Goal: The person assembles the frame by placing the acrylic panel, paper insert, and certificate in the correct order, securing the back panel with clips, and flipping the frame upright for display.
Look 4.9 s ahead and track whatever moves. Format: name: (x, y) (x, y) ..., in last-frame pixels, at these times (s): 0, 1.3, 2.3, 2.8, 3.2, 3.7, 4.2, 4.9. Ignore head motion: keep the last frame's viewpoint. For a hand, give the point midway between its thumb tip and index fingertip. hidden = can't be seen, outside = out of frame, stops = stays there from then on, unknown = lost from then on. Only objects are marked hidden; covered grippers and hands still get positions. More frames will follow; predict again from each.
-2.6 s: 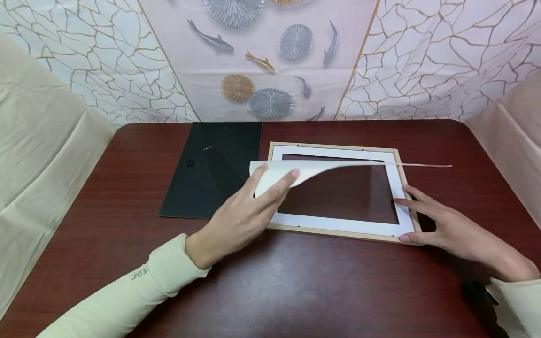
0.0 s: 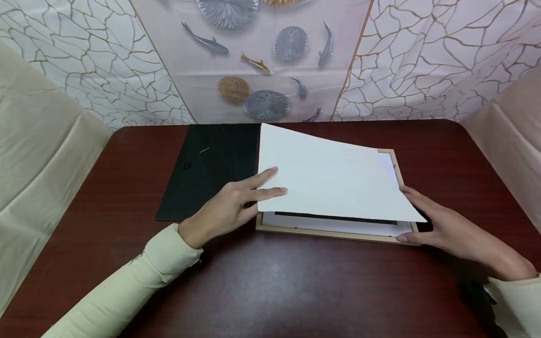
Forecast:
white paper sheet: (329, 178) (337, 191) (333, 191) (337, 190) (341, 191) (336, 192) (338, 191) (328, 188)
left hand: (277, 196) (282, 203) (286, 221) (283, 206) (280, 195) (313, 232) (311, 231) (281, 197)
right hand: (403, 211) (402, 212) (399, 217) (395, 232) (390, 239) (378, 183) (372, 172) (381, 195)

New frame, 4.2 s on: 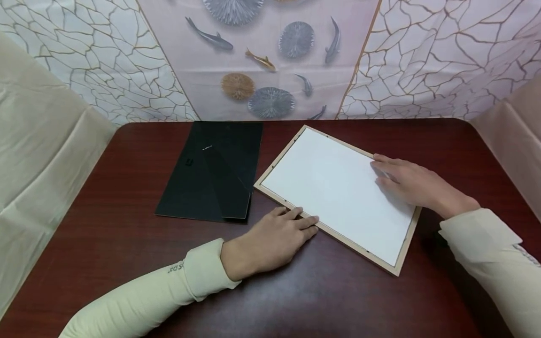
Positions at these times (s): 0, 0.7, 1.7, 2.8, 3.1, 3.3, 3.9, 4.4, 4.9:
white paper sheet: (343, 191) (333, 187) (324, 177) (324, 177) (322, 177) (318, 177) (312, 177) stops
light wooden picture frame: (343, 191) (333, 188) (324, 178) (324, 178) (322, 178) (318, 178) (312, 178) stops
left hand: (315, 232) (284, 197) (270, 182) (204, 202) (205, 201) stops
right hand: (378, 171) (387, 196) (372, 202) (373, 209) (371, 209) (368, 209) (362, 209) (360, 210) unknown

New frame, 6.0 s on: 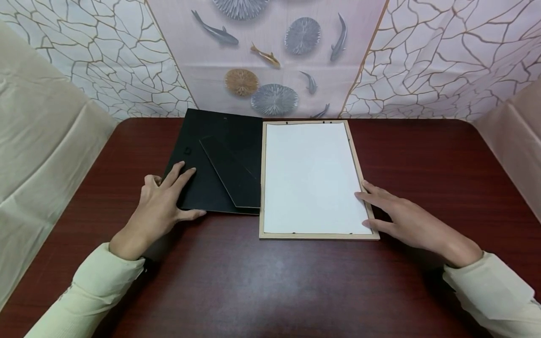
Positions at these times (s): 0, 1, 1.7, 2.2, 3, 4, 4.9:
black back panel with stand: (217, 161) (274, 185) (308, 180) (313, 175) stops
left hand: (206, 190) (253, 214) (288, 211) (297, 211) (298, 213) (277, 210) (275, 210)
right hand: (362, 209) (363, 209) (367, 198) (378, 194) (373, 195) (370, 200) (358, 206)

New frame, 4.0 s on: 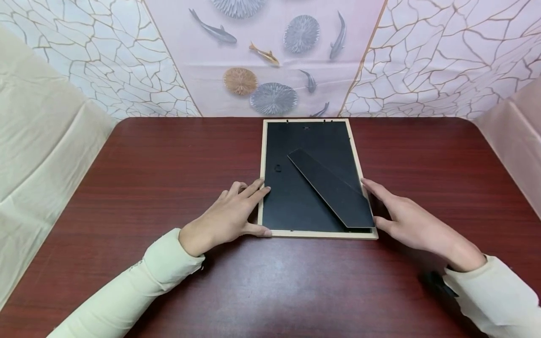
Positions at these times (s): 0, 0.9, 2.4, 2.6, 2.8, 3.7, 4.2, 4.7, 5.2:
right hand: (370, 199) (358, 206) (359, 208) (362, 209) (364, 211) (364, 216) stops

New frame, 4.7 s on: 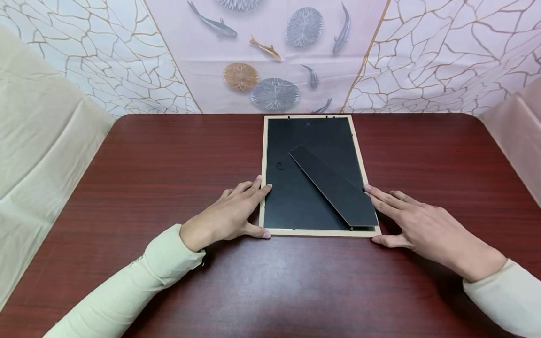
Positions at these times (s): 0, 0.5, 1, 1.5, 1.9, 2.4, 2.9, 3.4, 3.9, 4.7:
right hand: (371, 217) (372, 215) (366, 171) (356, 148) (357, 144) (356, 145) (355, 148) (354, 141) (341, 121) (338, 125)

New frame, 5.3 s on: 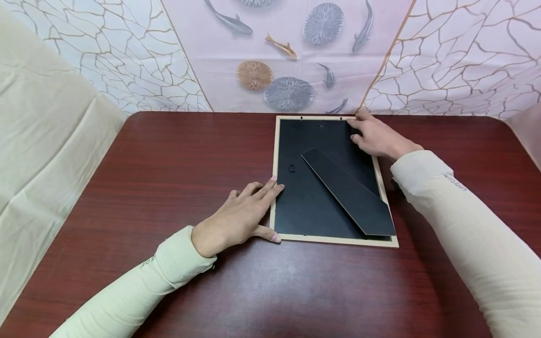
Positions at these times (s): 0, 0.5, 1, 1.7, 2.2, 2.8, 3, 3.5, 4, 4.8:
right hand: (354, 128) (353, 127) (351, 125) (313, 125) (309, 122) (308, 125) (308, 126) (304, 128) (288, 143) (291, 144)

